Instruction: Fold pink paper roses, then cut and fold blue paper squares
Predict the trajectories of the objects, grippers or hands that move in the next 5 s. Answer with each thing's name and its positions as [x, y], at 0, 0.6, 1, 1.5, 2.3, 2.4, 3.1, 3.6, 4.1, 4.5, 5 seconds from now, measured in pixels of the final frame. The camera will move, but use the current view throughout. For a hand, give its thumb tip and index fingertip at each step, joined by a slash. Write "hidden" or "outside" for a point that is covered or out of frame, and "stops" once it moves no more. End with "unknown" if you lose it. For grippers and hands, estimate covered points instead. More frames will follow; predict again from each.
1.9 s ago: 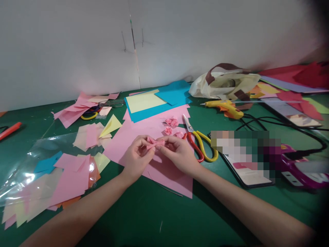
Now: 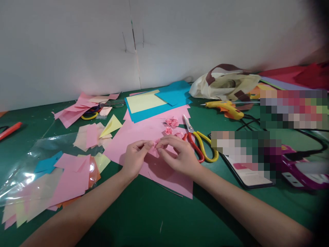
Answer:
left hand: [155, 141]/[157, 144] [155, 143]/[156, 144] [156, 145]/[153, 144] [156, 146]/[150, 147] [154, 142]/[154, 141] [154, 142]/[154, 141] [154, 143]/[153, 141] [156, 145]/[155, 143] [158, 147]/[157, 143] [154, 142]/[154, 142] [154, 142]/[153, 141]
right hand: [161, 149]/[157, 152] [159, 145]/[161, 143] [159, 147]/[155, 141] [160, 146]/[155, 148] [159, 150]/[155, 147] [160, 148]/[158, 146] [159, 147]/[161, 141] [161, 143]/[163, 138] [163, 145]/[160, 140] [162, 146]/[159, 146] [160, 147]/[154, 145]

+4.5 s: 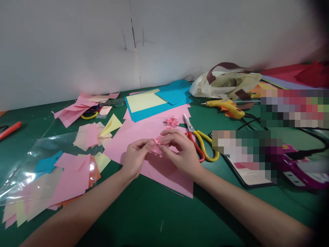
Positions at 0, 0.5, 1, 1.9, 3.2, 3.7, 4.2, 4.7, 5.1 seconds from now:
left hand: [154, 141]/[154, 141] [154, 141]/[154, 140] [156, 143]/[154, 145] [153, 141]/[147, 133] [156, 145]/[155, 133] [155, 142]/[155, 137] [156, 144]/[154, 136] [156, 145]/[148, 142] [156, 146]/[151, 140]
right hand: [162, 145]/[160, 145] [160, 146]/[154, 144] [161, 147]/[155, 145] [161, 145]/[156, 146] [160, 144]/[155, 136] [161, 144]/[160, 142] [158, 144]/[157, 144] [159, 143]/[156, 142] [157, 146]/[155, 146]

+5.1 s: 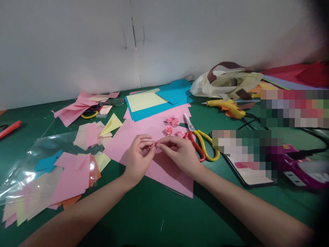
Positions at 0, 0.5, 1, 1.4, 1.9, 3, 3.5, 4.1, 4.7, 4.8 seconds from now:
left hand: [156, 146]/[152, 139] [155, 144]/[148, 134] [156, 142]/[150, 131] [155, 142]/[153, 140] [160, 147]/[155, 140] [158, 145]/[151, 137] [158, 145]/[149, 141] [159, 149]/[155, 141] [157, 145]/[153, 136] [157, 146]/[153, 136]
right hand: [158, 146]/[156, 146] [159, 147]/[153, 146] [160, 145]/[153, 143] [159, 146]/[154, 141] [160, 144]/[157, 146] [161, 144]/[155, 143] [160, 146]/[155, 145] [164, 144]/[158, 147] [162, 143]/[163, 143] [162, 144]/[160, 142]

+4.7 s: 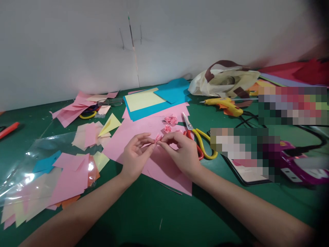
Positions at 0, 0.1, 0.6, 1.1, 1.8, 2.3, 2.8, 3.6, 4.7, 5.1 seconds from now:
pink folded paper rose: [157, 140] [156, 140] [154, 141] [155, 140] [157, 145] [157, 148] [157, 146] [154, 139] [156, 142] [156, 143]
left hand: [155, 145]/[151, 135] [155, 145]/[150, 135] [155, 145]/[150, 134] [153, 143]/[149, 133] [152, 146]/[159, 147] [155, 148]/[158, 144] [154, 146]/[158, 145] [155, 144]/[152, 141] [154, 144]/[157, 140] [155, 144]/[157, 141]
right hand: [160, 142]/[161, 142] [160, 143]/[158, 141] [158, 144]/[155, 144] [159, 142]/[155, 144] [160, 146]/[156, 144] [158, 145]/[155, 145] [158, 142]/[154, 142] [158, 140]/[156, 132] [158, 143]/[158, 142] [159, 146]/[157, 141]

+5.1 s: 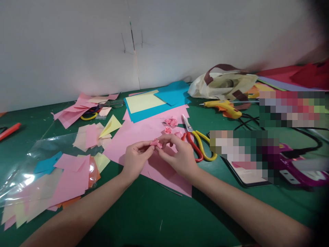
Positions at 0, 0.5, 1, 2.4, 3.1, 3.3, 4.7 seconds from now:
left hand: [155, 146]/[157, 143] [154, 145]/[153, 137] [153, 147]/[152, 145] [154, 148]/[150, 144] [151, 146]/[150, 142] [150, 144]/[149, 140] [155, 143]/[156, 136]
right hand: [160, 147]/[158, 143] [160, 147]/[153, 145] [161, 149]/[154, 149] [161, 147]/[155, 147] [157, 148]/[153, 145] [156, 148]/[153, 144] [161, 144]/[159, 144]

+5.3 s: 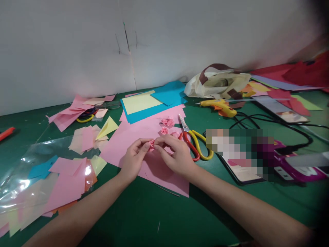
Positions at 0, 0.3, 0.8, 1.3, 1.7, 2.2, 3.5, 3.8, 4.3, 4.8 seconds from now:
left hand: [150, 142]/[154, 139] [150, 142]/[156, 142] [150, 142]/[154, 155] [149, 142]/[149, 159] [150, 143]/[150, 148] [154, 147]/[160, 141] [151, 145]/[157, 140] [150, 143]/[157, 140] [149, 142]/[152, 155] [150, 142]/[157, 149]
right hand: [157, 146]/[154, 148] [156, 147]/[154, 148] [157, 146]/[153, 148] [156, 154]/[149, 155] [156, 152]/[151, 154] [159, 145]/[154, 148] [159, 147]/[153, 151] [159, 149]/[152, 151] [157, 150]/[150, 151] [157, 153]/[151, 152]

